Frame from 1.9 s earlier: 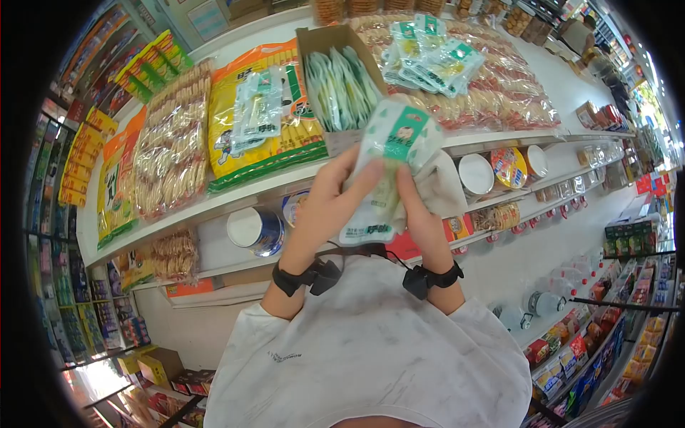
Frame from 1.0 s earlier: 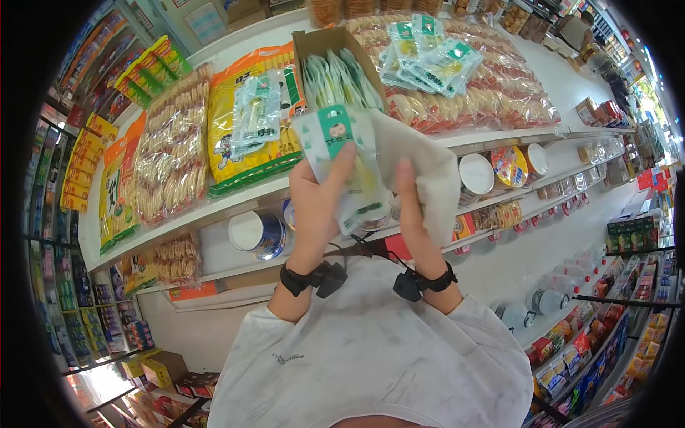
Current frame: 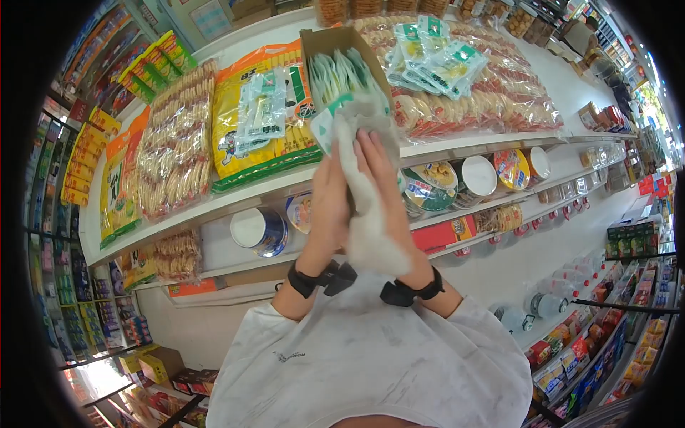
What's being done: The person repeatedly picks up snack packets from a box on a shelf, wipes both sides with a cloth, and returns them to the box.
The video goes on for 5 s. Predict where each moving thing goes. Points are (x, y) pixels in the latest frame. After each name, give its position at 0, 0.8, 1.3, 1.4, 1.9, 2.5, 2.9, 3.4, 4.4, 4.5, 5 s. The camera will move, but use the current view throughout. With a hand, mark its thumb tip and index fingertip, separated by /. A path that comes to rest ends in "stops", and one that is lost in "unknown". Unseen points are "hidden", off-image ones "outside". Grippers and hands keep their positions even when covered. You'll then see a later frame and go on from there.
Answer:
off-white cloth: (369, 187) (444, 158) (408, 192) (382, 194) (388, 196) (398, 182) (469, 105) (472, 138) (450, 157) (440, 165) (389, 168)
green and white snack packet: (342, 128) (403, 176) (361, 137) (350, 128) (311, 160) (328, 132) (427, 56) (420, 55) stops
green and white snack packet: hidden hidden hidden hidden hidden hidden hidden hidden (404, 95) (402, 103) (339, 118)
left hand: (333, 144)/(355, 137) (399, 173)/(406, 159) (397, 175)/(342, 109) (349, 183)/(347, 128) (296, 142)/(306, 121) (296, 137)/(322, 142) (339, 126)/(337, 111) (360, 95)/(345, 92) (360, 123)/(365, 123) (371, 139)/(376, 126) (325, 126)/(321, 99)
right hand: (349, 193)/(356, 146) (419, 157)/(420, 121) (371, 195)/(392, 134) (354, 205)/(367, 137) (345, 199)/(358, 157) (361, 185)/(382, 131) (439, 107)/(445, 98) (471, 140)/(481, 128) (423, 162)/(421, 145) (404, 159)/(407, 139) (353, 187)/(393, 123)

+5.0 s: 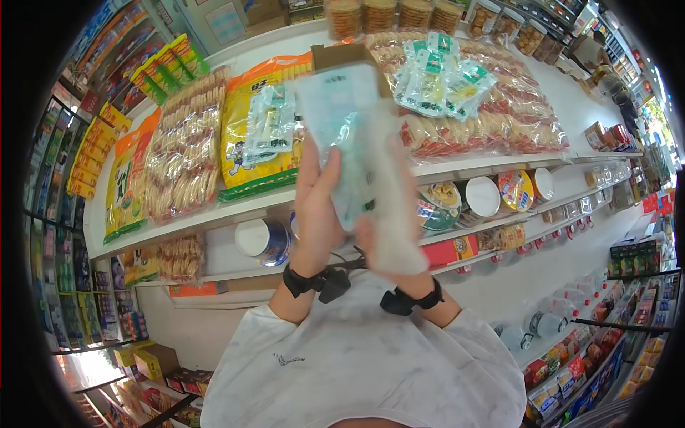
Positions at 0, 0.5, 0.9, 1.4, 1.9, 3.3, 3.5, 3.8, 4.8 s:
off-white cloth: (391, 193) (402, 175) (442, 194) (379, 190) (336, 215) (460, 165) (454, 164) (469, 167) (465, 172)
green and white snack packet: (345, 139) (383, 140) (383, 166) (369, 131) (288, 132) (448, 96) stops
left hand: (331, 149)/(328, 120) (384, 206)/(387, 159) (366, 180)/(359, 149) (316, 189)/(338, 162) (262, 149)/(292, 131) (357, 115)/(347, 115) (350, 113)/(342, 115) (350, 106)/(338, 114) (343, 114)/(338, 122)
right hand: (355, 209)/(397, 148) (367, 199)/(387, 138) (413, 187)/(402, 167) (331, 243)/(334, 166) (328, 261)/(303, 218) (470, 170)/(473, 160) (469, 163)/(467, 155) (485, 171)/(486, 162) (479, 176)/(485, 165)

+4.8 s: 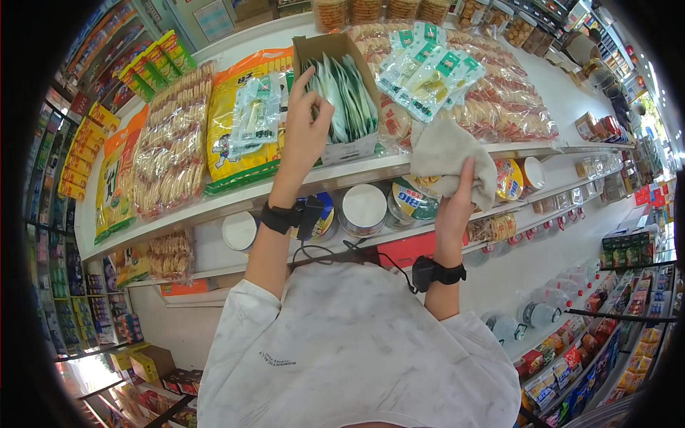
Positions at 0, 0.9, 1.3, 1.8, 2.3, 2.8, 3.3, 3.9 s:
off-white cloth: (452, 158) (450, 157) (452, 159) (446, 161) (448, 161) (417, 183) (416, 181) (444, 150)
green and white snack packet: hidden hidden hidden hidden (313, 78) (357, 137) (329, 146) (376, 178)
left hand: (326, 102)/(321, 111) (337, 105)/(323, 103) (342, 103)/(328, 99) (341, 100)/(334, 100) (312, 91)/(313, 90) (339, 155)/(340, 135) (308, 132)/(314, 103) (374, 179)/(377, 144)
right hand: (466, 161)/(472, 151) (468, 163)/(468, 152) (468, 163)/(472, 151) (463, 163)/(466, 152) (464, 166)/(467, 155) (373, 177)/(380, 158) (394, 188)/(407, 163) (444, 151)/(419, 132)

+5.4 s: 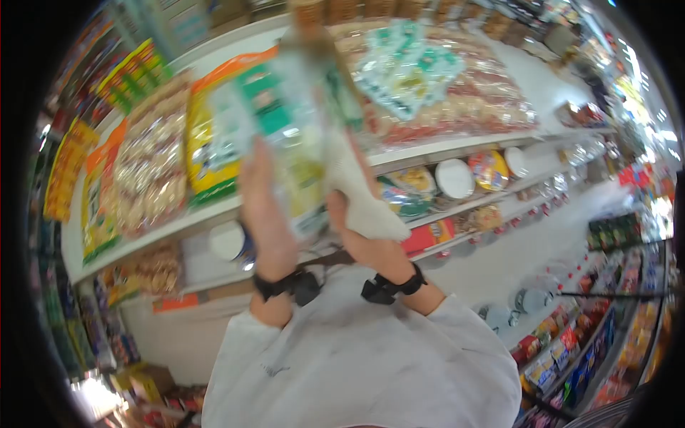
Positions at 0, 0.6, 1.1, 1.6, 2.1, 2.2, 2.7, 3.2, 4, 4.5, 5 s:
off-white cloth: (355, 182) (434, 108) (431, 149) (396, 171) (357, 186) (317, 185) (410, 142) (383, 172) (309, 237) (375, 223) (448, 217)
green and white snack packet: (287, 139) (411, 61) stops
green and white snack packet: hidden hidden hidden (333, 131) (285, 139) (312, 113) (344, 155) (319, 145) (241, 168) (328, 185) (441, 153)
left hand: (256, 153)/(260, 134) (322, 105)/(317, 93) (323, 98)/(310, 93) (295, 146)/(299, 139) (262, 149)/(263, 117) (272, 164)/(276, 129) (328, 173)/(310, 125) (306, 154)/(274, 121) (208, 178)/(231, 154) (284, 175)/(289, 156) (212, 209)/(224, 202)
right hand: (320, 203)/(333, 151) (431, 100)/(422, 112) (440, 154)/(439, 145) (362, 175)/(362, 149) (325, 203)/(335, 153) (294, 219)/(302, 162) (394, 133)/(380, 113) (379, 168)/(358, 150) (309, 255)/(283, 225) (332, 222)/(336, 204) (427, 198)/(424, 194)

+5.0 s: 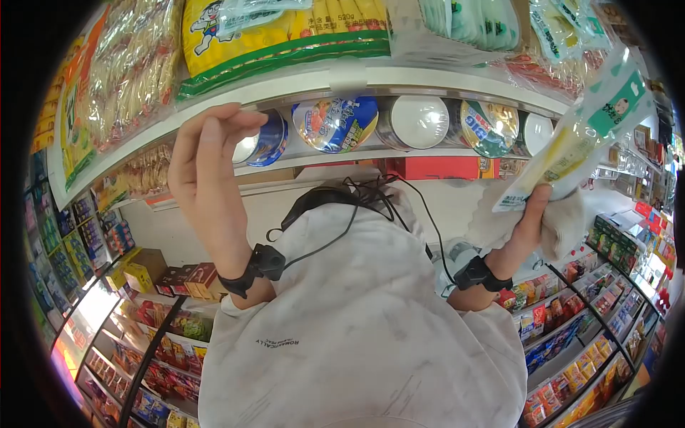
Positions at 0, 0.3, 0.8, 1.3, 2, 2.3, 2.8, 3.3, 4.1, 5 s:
off-white cloth: (557, 219) (524, 194) (504, 238) (602, 118) (592, 144) (584, 134) (587, 184) (432, 266) (619, 183) (577, 191)
green and white snack packet: (578, 137) (517, 104) (393, 92) (579, 9) outside stops
green and white snack packet: hidden hidden hidden hidden hidden hidden (574, 69) hidden (519, 137) (562, 69)
left hand: (209, 122)/(235, 105) (302, 138)/(326, 130) (435, 177)/(428, 142) (487, 147)/(499, 130) (519, 11)/outside (512, 16)/(478, 1) (566, 152)/(556, 153) (504, 173)/outside (496, 193)/(519, 96) (554, 303)/(584, 139)
right hand: (546, 182)/(539, 169) (508, 171)/(515, 161) (473, 210)/(477, 191) (628, 124)/(619, 102) (615, 153)/(610, 126) (612, 145)/(600, 116) (576, 166)/(580, 122) (376, 284)/(413, 256) (598, 158)/(595, 100) (533, 220)/(582, 135)

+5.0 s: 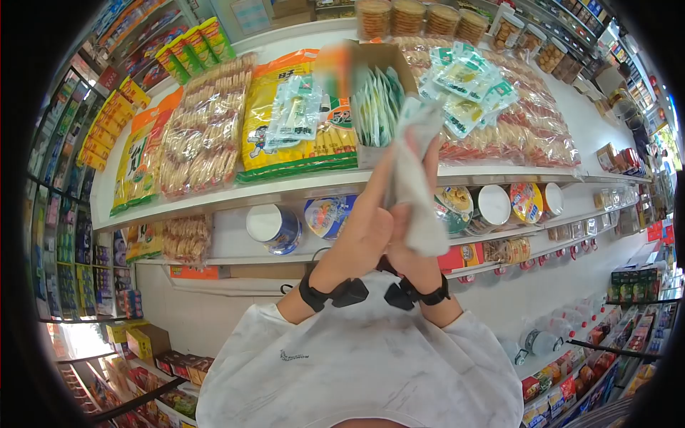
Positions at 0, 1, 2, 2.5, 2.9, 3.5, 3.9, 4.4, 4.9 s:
off-white cloth: (415, 177) (387, 186) (530, 163) (519, 182) (518, 169) (501, 170) (445, 201) (421, 187) (457, 163)
green and white snack packet: (405, 134) (343, 119) (523, 120) stops
green and white snack packet: hidden hidden hidden hidden hidden (422, 108) (407, 145) (383, 147) (398, 188)
left hand: (390, 205)/(398, 152) (325, 144)/(315, 119) (390, 114)/(377, 97) (380, 107)/(373, 110) (380, 108)/(370, 115) (380, 117)/(385, 122) (385, 140)/(389, 120) (366, 140)/(359, 110) (401, 163)/(405, 140)
right hand: (394, 196)/(404, 152) (362, 208)/(368, 154) (532, 158)/(534, 155) (531, 184)/(529, 179) (531, 164)/(530, 158) (486, 197)/(510, 176) (418, 178)/(421, 160) (400, 189)/(424, 144) (426, 169)/(435, 143)

